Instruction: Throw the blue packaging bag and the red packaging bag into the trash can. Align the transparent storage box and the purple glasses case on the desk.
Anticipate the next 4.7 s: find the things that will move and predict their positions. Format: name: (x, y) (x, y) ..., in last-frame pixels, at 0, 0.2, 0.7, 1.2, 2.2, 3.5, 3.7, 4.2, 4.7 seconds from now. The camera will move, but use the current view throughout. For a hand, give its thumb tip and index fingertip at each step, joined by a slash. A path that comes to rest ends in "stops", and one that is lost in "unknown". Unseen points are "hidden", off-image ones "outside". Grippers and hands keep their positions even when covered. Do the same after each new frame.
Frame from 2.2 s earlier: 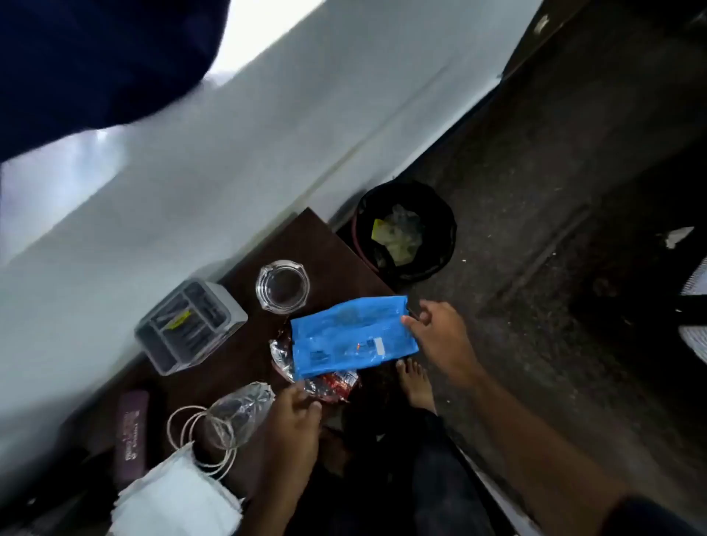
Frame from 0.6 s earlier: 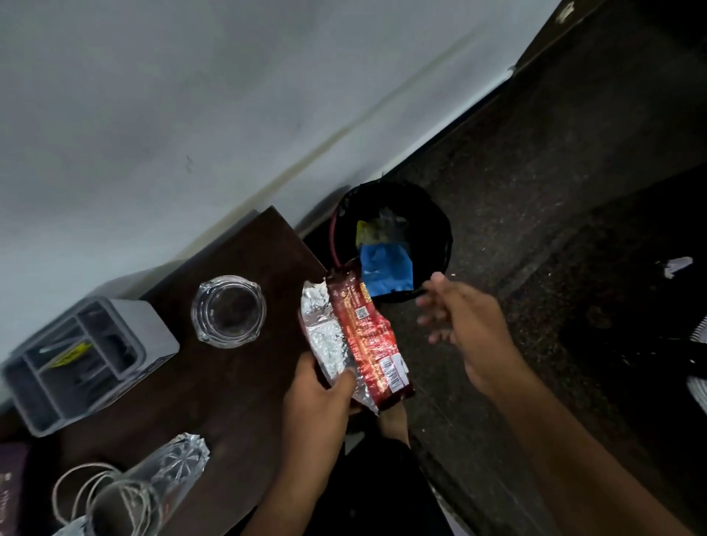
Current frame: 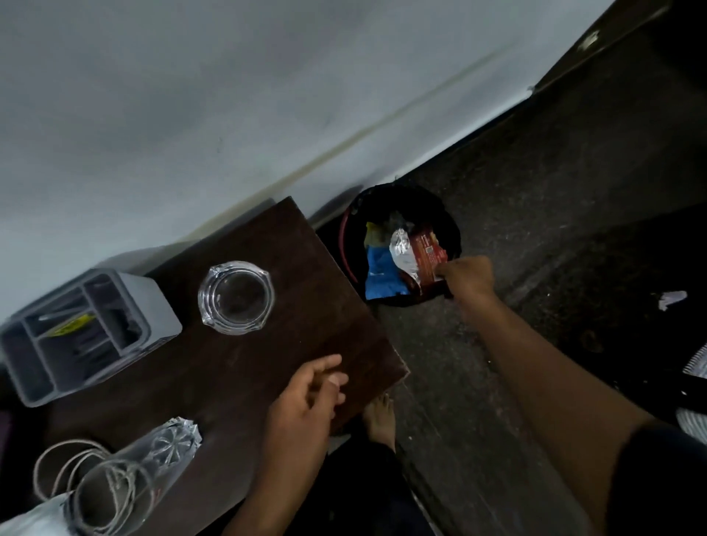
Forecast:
gray compartment storage box: (86, 334) (86, 334) (86, 334) (86, 334) (92, 321) (108, 286) stops
left hand: (331, 377)/(344, 358) (297, 403)/(309, 382) (232, 493)/(231, 469) outside outside/(20, 391) outside outside outside outside
right hand: (433, 270)/(436, 274) (431, 264)/(441, 272) (195, 369)/(183, 359) (69, 372)/(90, 286) (134, 323)/(133, 280) outside outside outside (10, 414)/(6, 395)

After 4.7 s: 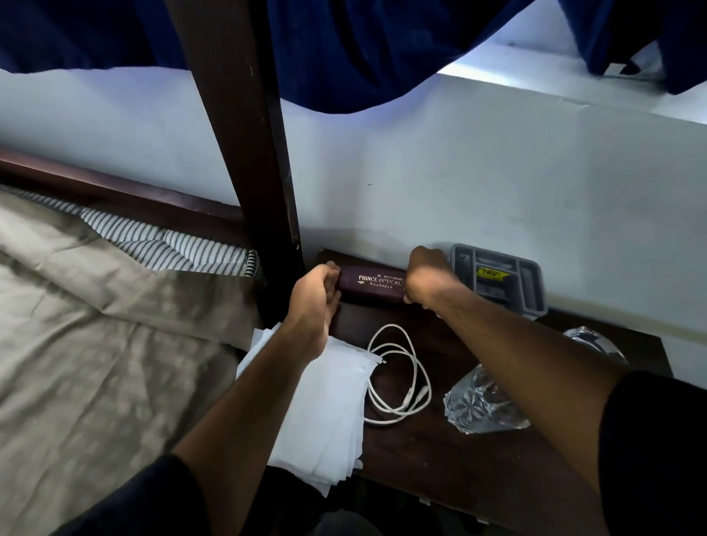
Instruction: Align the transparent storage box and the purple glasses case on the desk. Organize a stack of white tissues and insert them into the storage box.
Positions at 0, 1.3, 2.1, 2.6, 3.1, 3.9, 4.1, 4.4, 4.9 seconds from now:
stack of white tissues: (320, 407) (301, 408) (303, 371) (395, 355) (480, 389) (465, 345) (471, 361) (473, 372) (468, 386)
left hand: (334, 276)/(345, 265) (267, 391)/(244, 385) (282, 351)/(295, 337) (343, 337)/(340, 324) (408, 352)/(415, 324) (404, 347)/(400, 278) (399, 345)/(401, 280) (394, 368)/(405, 305) (389, 332)/(401, 318)
right hand: (413, 290)/(414, 280) (329, 399)/(364, 385) (360, 328)/(353, 358) (428, 336)/(427, 325) (495, 341)/(487, 324) (487, 319)/(483, 291) (495, 328)/(500, 266) (492, 342)/(485, 296) (481, 362)/(477, 343)

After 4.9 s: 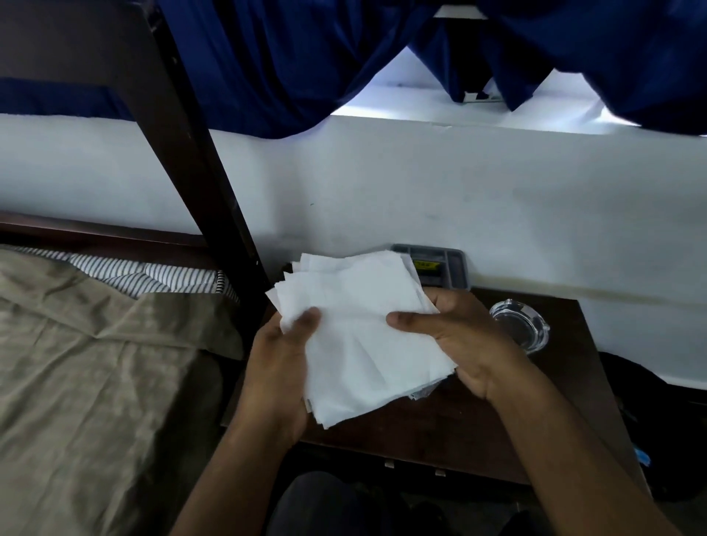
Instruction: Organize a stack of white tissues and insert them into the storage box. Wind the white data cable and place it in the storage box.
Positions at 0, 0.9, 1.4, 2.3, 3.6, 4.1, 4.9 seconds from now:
stack of white tissues: (360, 334) (370, 276) (440, 267) (451, 255) (469, 239) (466, 243) (466, 245)
white data cable: (361, 384) (361, 384) (361, 384) (361, 384) (361, 384) (361, 384) (345, 360)
left hand: (315, 311)/(326, 300) (325, 263)/(378, 261) (398, 276)/(378, 244) (422, 310)/(432, 292) (378, 334)/(381, 321) (368, 333)/(372, 321) (299, 363)/(296, 353)
right hand: (386, 323)/(388, 312) (351, 325)/(349, 286) (435, 279)/(435, 252) (423, 277)/(433, 254) (454, 258)/(468, 254) (449, 263)/(492, 247) (362, 341)/(373, 323)

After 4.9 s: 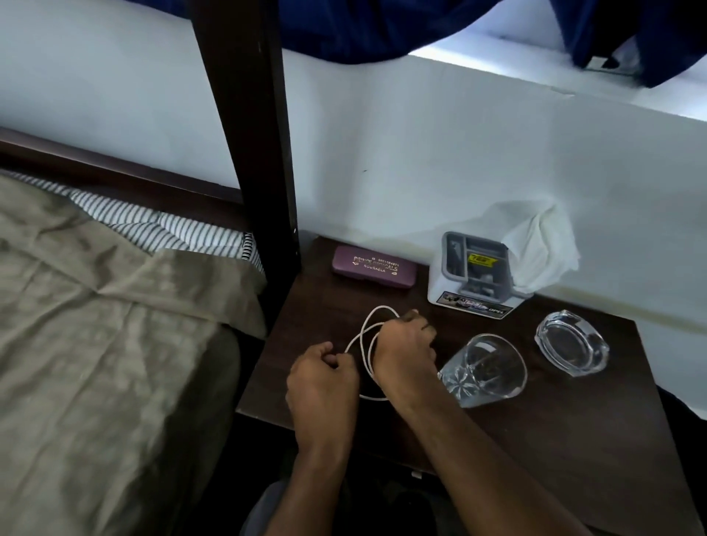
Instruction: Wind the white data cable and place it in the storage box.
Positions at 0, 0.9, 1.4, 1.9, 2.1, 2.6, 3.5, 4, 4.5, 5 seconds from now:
white data cable: (372, 351) (382, 297) (405, 266) (433, 274) (436, 273) (476, 290) (509, 217) (492, 221) (488, 230) (491, 223)
left hand: (334, 354)/(329, 340) (397, 274)/(393, 271) (383, 201)/(396, 223) (464, 238)/(470, 255) (472, 245)/(481, 271) (525, 253)/(514, 249) (551, 175)/(523, 203) (450, 232)/(455, 237) (443, 241)/(450, 222) (456, 247)/(471, 239)
right hand: (403, 337)/(415, 317) (396, 292)/(386, 293) (466, 287)/(452, 326) (453, 287)/(444, 309) (444, 293)/(441, 313) (461, 315)/(486, 324) (496, 233)/(495, 248) (479, 234)/(485, 250) (476, 238)/(477, 253) (478, 244)/(481, 257)

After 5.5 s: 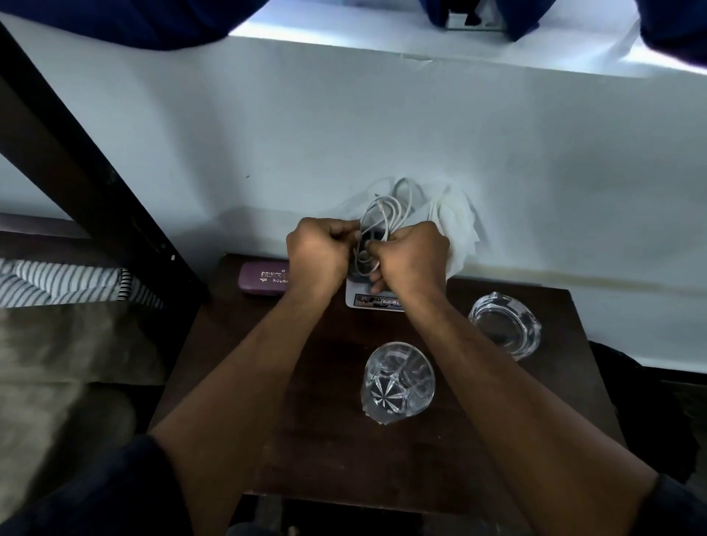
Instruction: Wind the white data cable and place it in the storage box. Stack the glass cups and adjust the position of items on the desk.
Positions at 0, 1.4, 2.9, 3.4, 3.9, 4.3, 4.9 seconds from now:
gray compartment storage box: (373, 286) (373, 286) (373, 286) (373, 286) (373, 286) (373, 286) (400, 276)
white data cable: (382, 224) (371, 253) stops
tall clear drinking glass: (398, 382) (398, 382) (401, 380) (462, 341) (533, 287) (524, 291) (537, 294)
left hand: (352, 233)/(353, 223) (348, 292)/(369, 273) (393, 447)/(371, 319) (366, 357)/(366, 307) (377, 324)/(349, 273) (360, 308)/(335, 276) (365, 325)/(380, 284)
right hand: (373, 247)/(378, 261) (425, 293)/(422, 291) (409, 447)/(409, 318) (467, 369)/(470, 289) (524, 305)/(547, 239) (513, 308)/(533, 247) (431, 342)/(416, 287)

